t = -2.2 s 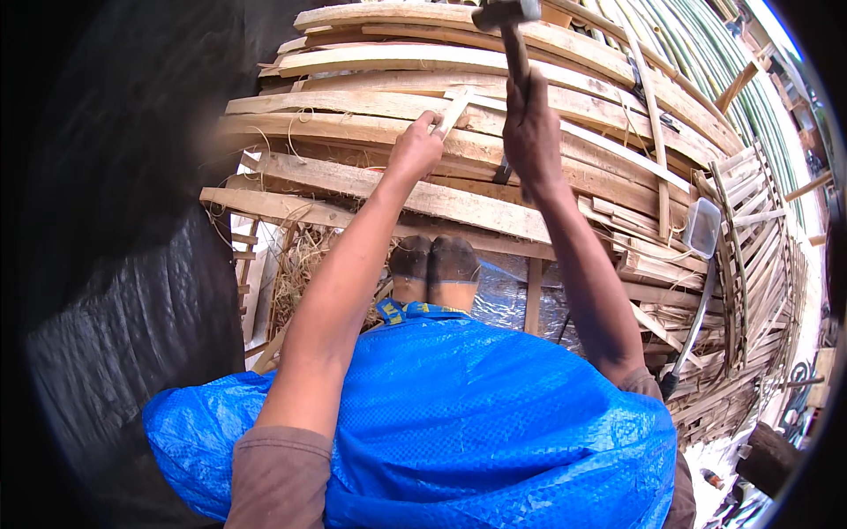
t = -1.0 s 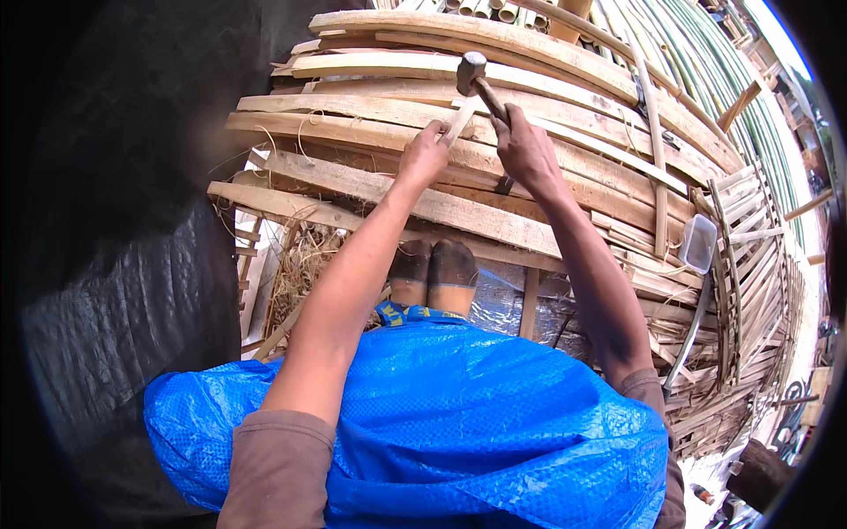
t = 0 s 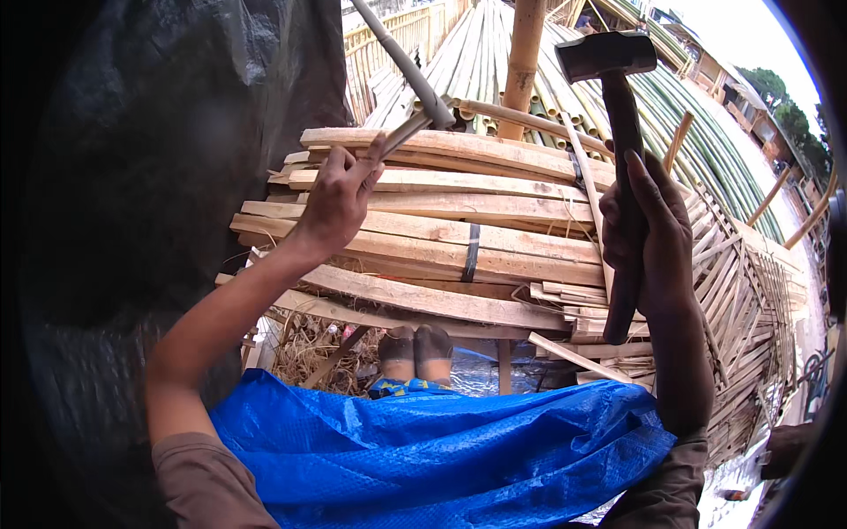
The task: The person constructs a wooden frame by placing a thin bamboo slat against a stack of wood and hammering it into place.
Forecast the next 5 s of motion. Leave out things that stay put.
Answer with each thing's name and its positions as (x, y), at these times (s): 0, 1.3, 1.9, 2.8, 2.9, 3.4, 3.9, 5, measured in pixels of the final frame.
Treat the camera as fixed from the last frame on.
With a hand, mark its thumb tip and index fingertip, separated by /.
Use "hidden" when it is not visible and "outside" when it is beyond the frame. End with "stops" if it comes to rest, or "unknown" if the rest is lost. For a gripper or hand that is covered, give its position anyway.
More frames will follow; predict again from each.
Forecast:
hammer with wooden handle: (625, 135) (549, 232) (560, 244) stops
L-shaped frame of two joined bamboo slats: (435, 114) (474, 255) (496, 283) (502, 294) (502, 294) (505, 299) (503, 300) (523, 239)
left hand: (383, 173)/(395, 135) (403, 291)/(431, 267) (415, 313)/(449, 294) (417, 323)/(451, 305) (418, 324)/(453, 307) (420, 326)/(457, 309) (421, 328)/(452, 310) (412, 272)/(423, 248)
right hand: (638, 163)/(617, 156) (544, 254)/(553, 227) (481, 308)/(504, 247) (495, 315)/(508, 253) (496, 317)/(508, 255) (499, 322)/(508, 260) (496, 321)/(504, 262) (512, 259)/(528, 230)

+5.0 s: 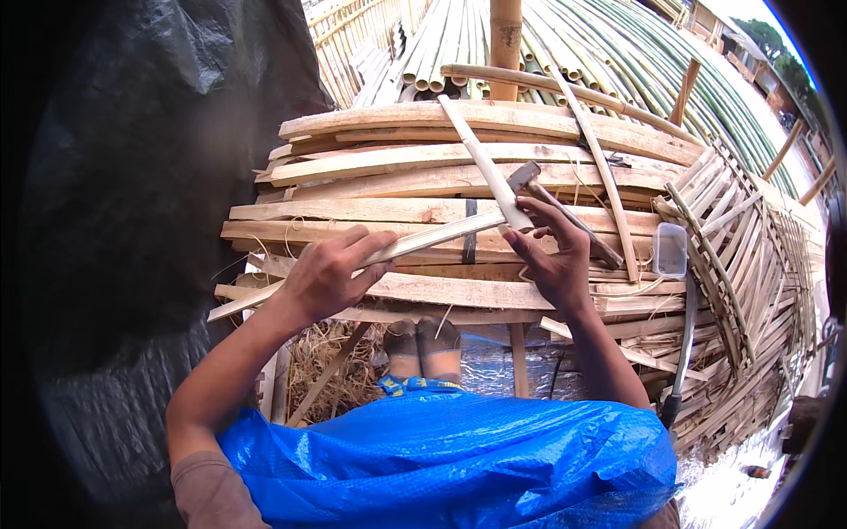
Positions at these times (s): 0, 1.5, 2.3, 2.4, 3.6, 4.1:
hammer with wooden handle: (561, 212) (550, 199) (519, 241) (520, 241) (526, 239) (544, 227)
L-shaped frame of two joined bamboo slats: (512, 214) (488, 219) (485, 220) (485, 219) (491, 211) (492, 210)
left hand: (388, 268)/(396, 239) (400, 241)/(422, 223) (455, 253)/(458, 219) (455, 253)/(458, 219) (506, 227)/(490, 186) (504, 228)/(487, 184)
right hand: (501, 239)/(518, 202) (561, 232)/(569, 221) (522, 275)/(527, 264) (523, 274)/(526, 265) (530, 268)/(532, 258) (543, 251)/(544, 243)

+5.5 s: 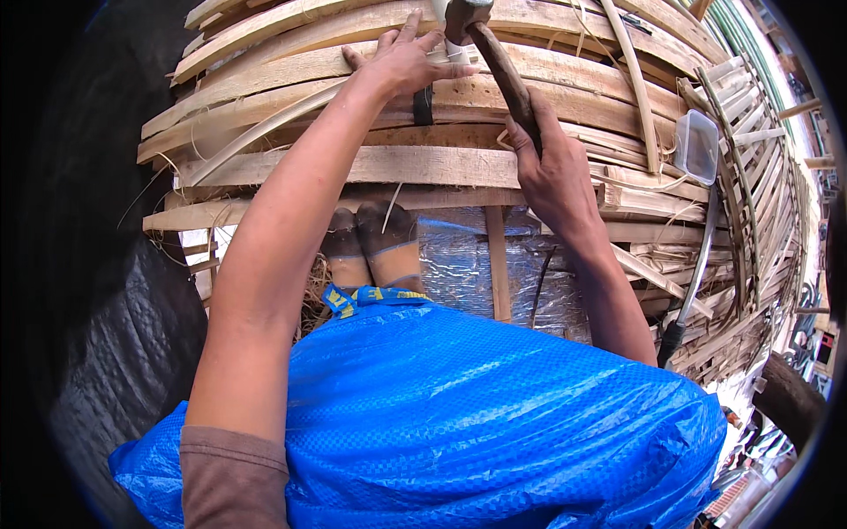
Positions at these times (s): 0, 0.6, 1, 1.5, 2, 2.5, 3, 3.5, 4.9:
hammer with wooden handle: (506, 77) (502, 83) (500, 68) (508, 78) (508, 71) (507, 79) (492, 89) (581, 77) (574, 66)
left hand: (473, 80)/(445, 29) (471, 79)/(446, 29) (442, 90)/(448, 44) (472, 85)/(461, 34) (469, 74)/(450, 33) (475, 77)/(465, 44) (463, 76)/(444, 26) (429, 92)/(423, 61) unknown
right hand: (516, 131)/(526, 97) (520, 138)/(525, 93) (526, 126)/(527, 70) (540, 130)/(537, 79) (531, 119)/(531, 62) (535, 122)/(529, 73) (528, 138)/(519, 92) (586, 121)/(600, 95) (560, 113)/(582, 72)

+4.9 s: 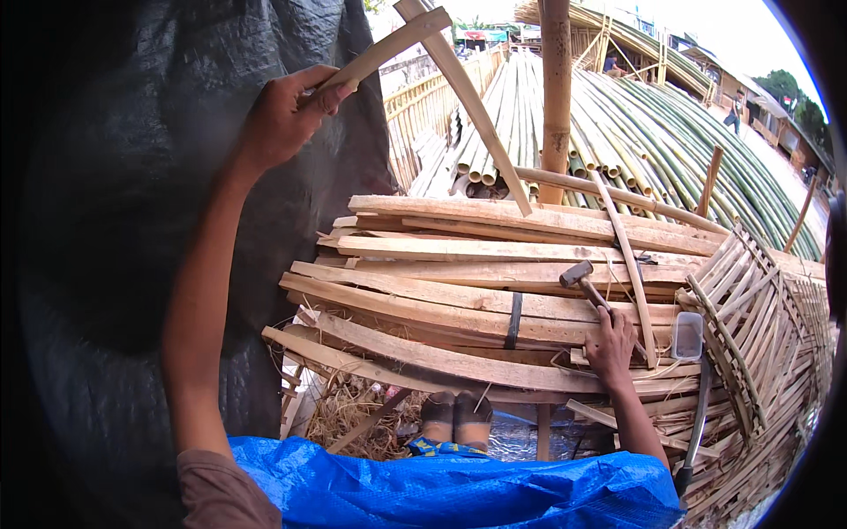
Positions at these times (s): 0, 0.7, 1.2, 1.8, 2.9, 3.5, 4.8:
L-shaped frame of two joined bamboo slats: (423, 26) (363, 9) (437, 156) (443, 212) (496, 236) (502, 246) (583, 178)
left hand: (347, 89)/(349, 86) (287, 70)/(290, 84) (384, 182)/(378, 193) (398, 242)/(388, 232) (375, 263)/(359, 245) (344, 264)/(327, 256) (338, 288)/(337, 274)
right hand: (591, 337)/(605, 307) (566, 333)/(590, 297) (535, 379)/(533, 367) (522, 408)/(521, 401) (529, 415)/(531, 411) (527, 420)/(530, 413) (558, 362)/(563, 357)

